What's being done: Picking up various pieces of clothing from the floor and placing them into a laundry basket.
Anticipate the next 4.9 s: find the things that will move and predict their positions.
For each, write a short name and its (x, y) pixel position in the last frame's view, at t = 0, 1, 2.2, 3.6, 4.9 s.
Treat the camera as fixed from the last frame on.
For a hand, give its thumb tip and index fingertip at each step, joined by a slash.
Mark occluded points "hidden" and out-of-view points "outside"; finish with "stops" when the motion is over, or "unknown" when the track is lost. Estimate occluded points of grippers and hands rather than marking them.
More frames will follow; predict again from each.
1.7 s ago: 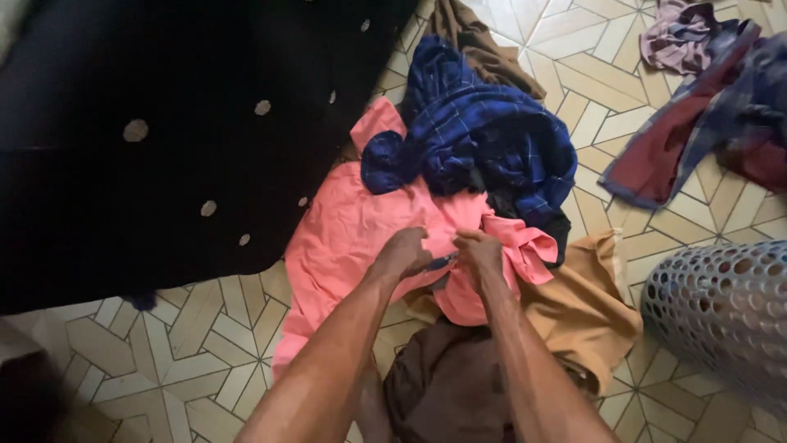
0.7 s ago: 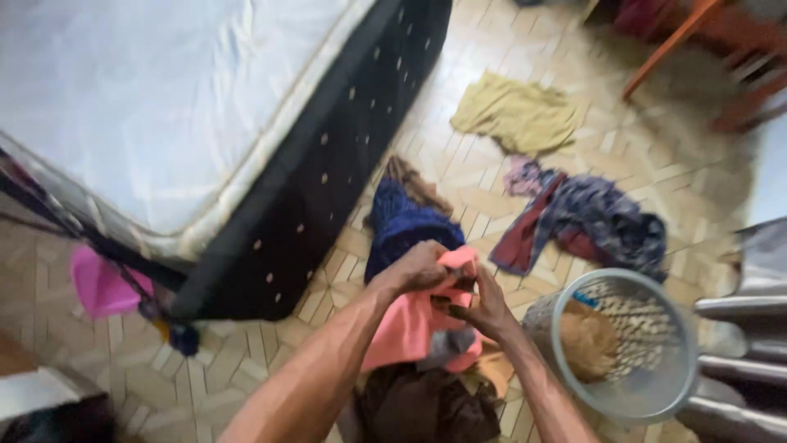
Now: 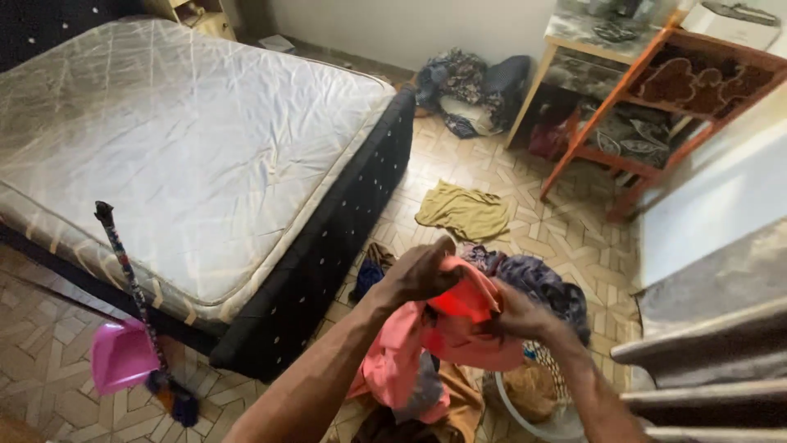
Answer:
coral pink shirt: (449, 314) (497, 334) (515, 294) (510, 283) (498, 303)
left hand: (458, 275)/(453, 254) (454, 247)/(453, 219) (510, 306)/(514, 248) (481, 300)/(470, 259) (481, 265)/(487, 275)
right hand: (473, 319)/(466, 281) (562, 269)/(572, 272) (577, 247)/(582, 238) (556, 263)/(539, 256) (542, 299)/(541, 287)

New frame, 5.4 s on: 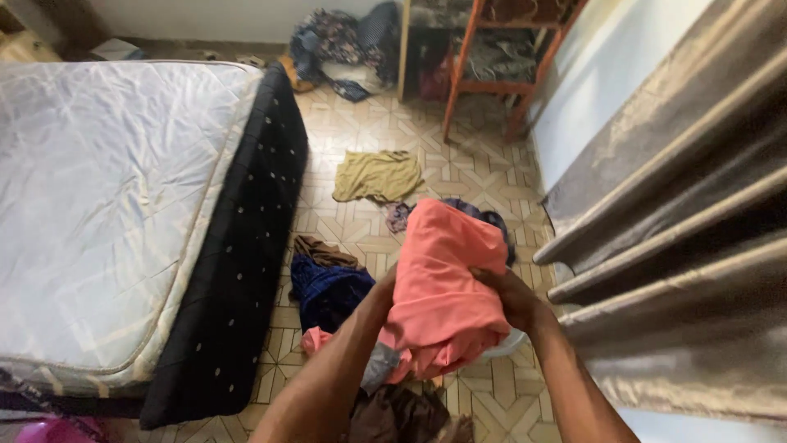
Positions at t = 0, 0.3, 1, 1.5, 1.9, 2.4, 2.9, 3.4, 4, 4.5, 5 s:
coral pink shirt: (445, 285) (488, 297) (485, 304) (461, 301) (456, 307) (469, 299) (488, 301) stops
pink and grey garment: (363, 357) (363, 357) (363, 357) (363, 357) (363, 357) (363, 357) (363, 357) (361, 338) (354, 328) (364, 310) (374, 256)
left hand: (413, 239)/(412, 236) (448, 254)/(440, 242) (471, 288)/(458, 277) (465, 309)/(466, 284) (458, 309)/(457, 287) (466, 300)/(467, 288) (386, 306)/(384, 297) (346, 334)/(323, 340) (354, 312)/(358, 316) (348, 316)/(347, 324) (362, 287)/(366, 284)
right hand: (475, 271)/(460, 268) (517, 294)/(523, 278) (495, 305)/(500, 301) (467, 314)/(469, 289) (458, 319)/(462, 293) (467, 302)/(469, 292) (381, 306)/(381, 305) (352, 344)/(347, 333) (356, 329)/(359, 323) (378, 289)/(376, 284) (396, 236)/(395, 233)

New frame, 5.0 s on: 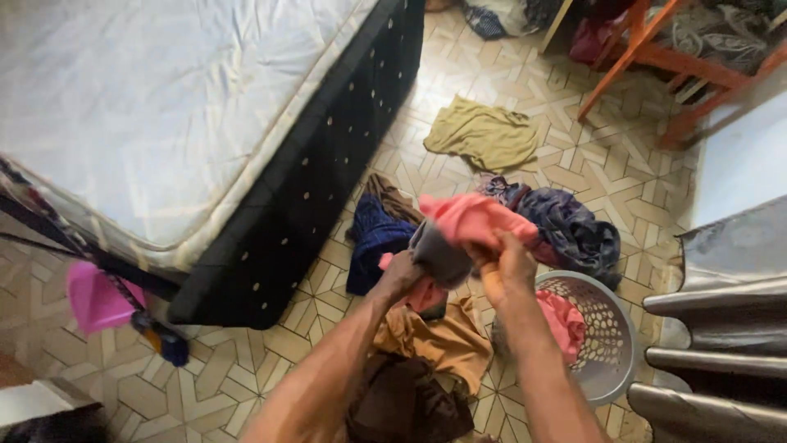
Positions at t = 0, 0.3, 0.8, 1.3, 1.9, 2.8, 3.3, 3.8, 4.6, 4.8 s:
pink and grey garment: (455, 240) (455, 298) (478, 331) (502, 319) (496, 327) (501, 321) (500, 318) (537, 297) (569, 252) (507, 280)
left hand: (425, 267)/(430, 266) (453, 249)/(453, 257) (489, 239)/(487, 261) (473, 258)/(456, 255) (438, 271)/(442, 262) (529, 279)/(542, 255) (501, 251)/(490, 238) (587, 334)/(602, 286) (508, 231)/(514, 218) (507, 250)/(521, 201)
right hand: (498, 231)/(496, 225) (502, 264)/(508, 251) (517, 290)/(536, 293) (563, 278)/(553, 272) (544, 288)/(565, 272) (536, 327)/(545, 282) (588, 270)/(582, 277) (612, 257)/(593, 240) (664, 265)/(649, 233) (550, 321)/(595, 267)

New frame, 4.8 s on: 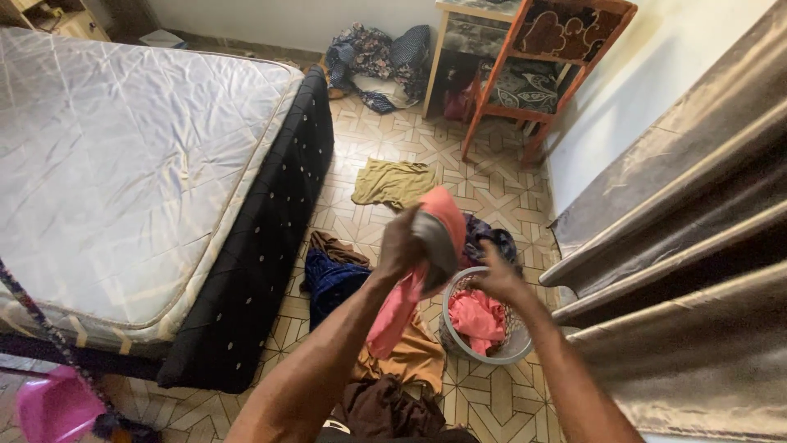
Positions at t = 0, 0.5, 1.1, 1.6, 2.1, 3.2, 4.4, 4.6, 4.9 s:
pink and grey garment: (424, 252) (447, 244) (421, 260) (444, 284) (468, 319) (464, 316) (480, 330) stops
left hand: (420, 235)/(421, 203) (419, 249)/(416, 222) (394, 252)/(415, 255) (417, 278)/(423, 285) (461, 303)/(458, 302) (471, 337)/(464, 307) (448, 310)/(451, 306) (407, 307)/(408, 297) (356, 334)/(354, 336)
right hand: (462, 281)/(482, 241) (480, 230)/(481, 225) (465, 257)/(488, 239) (458, 277)/(453, 274) (513, 322)/(504, 322) (475, 343)/(480, 335) (448, 306)/(450, 306) (409, 303)/(411, 300) (375, 345)/(374, 339)

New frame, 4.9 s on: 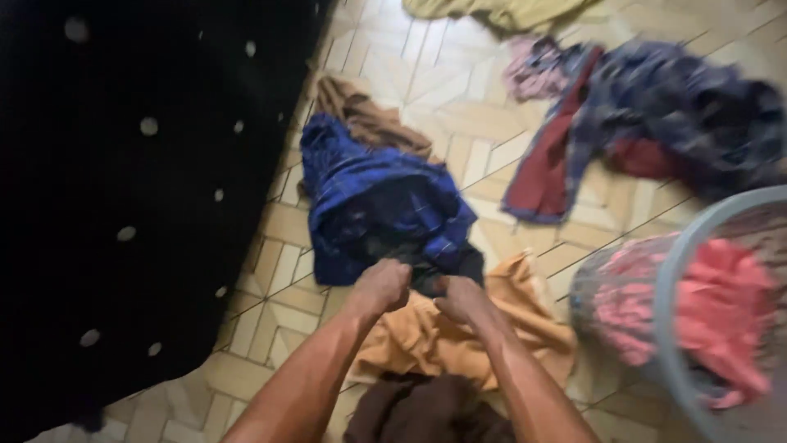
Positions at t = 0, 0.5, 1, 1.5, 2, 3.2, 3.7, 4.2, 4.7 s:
small black garment with orange tag: (437, 268) (441, 265) (449, 279) (602, 405) outside (730, 319) (743, 320) outside outside
tan-orange garment: (455, 338) (455, 338) (455, 338) (455, 338) (455, 338) (455, 338) (455, 338) (455, 338) (500, 323)
left hand: (402, 283)/(398, 286) (406, 297)/(406, 289) (447, 232)/(456, 257) (405, 328)/(418, 298) outside (694, 371)/(714, 333) (732, 386)/(728, 338) (630, 341)/(667, 295) (401, 321)/(394, 312)
right hand: (440, 302)/(439, 286) (433, 318)/(433, 310) (527, 300)/(510, 302) (767, 311)/(660, 284) outside (741, 386)/(725, 337) (731, 358)/(720, 341) (659, 319)/(691, 289) (407, 317)/(416, 295)

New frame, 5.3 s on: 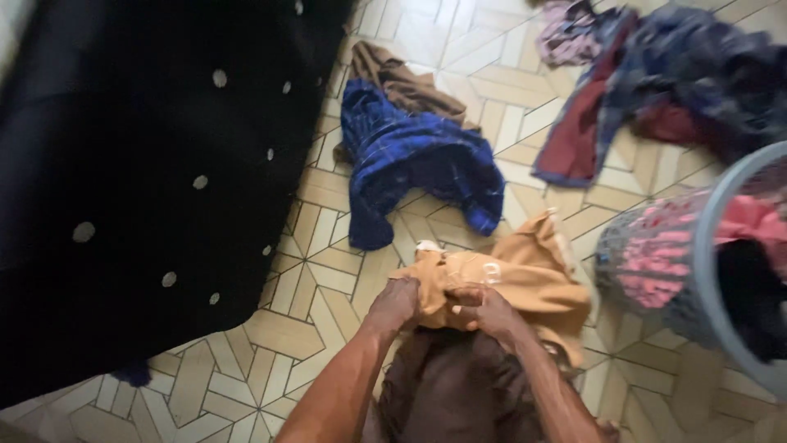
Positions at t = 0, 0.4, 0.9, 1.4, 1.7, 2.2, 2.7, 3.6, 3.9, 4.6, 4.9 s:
tan-orange garment: (498, 289) (472, 296) (539, 360) hidden hidden hidden hidden hidden hidden hidden hidden
left hand: (416, 304)/(415, 292) (443, 284)/(443, 237) (515, 275)/(558, 293) unknown
right hand: (452, 311)/(446, 295) (525, 370)/(499, 344) outside unknown

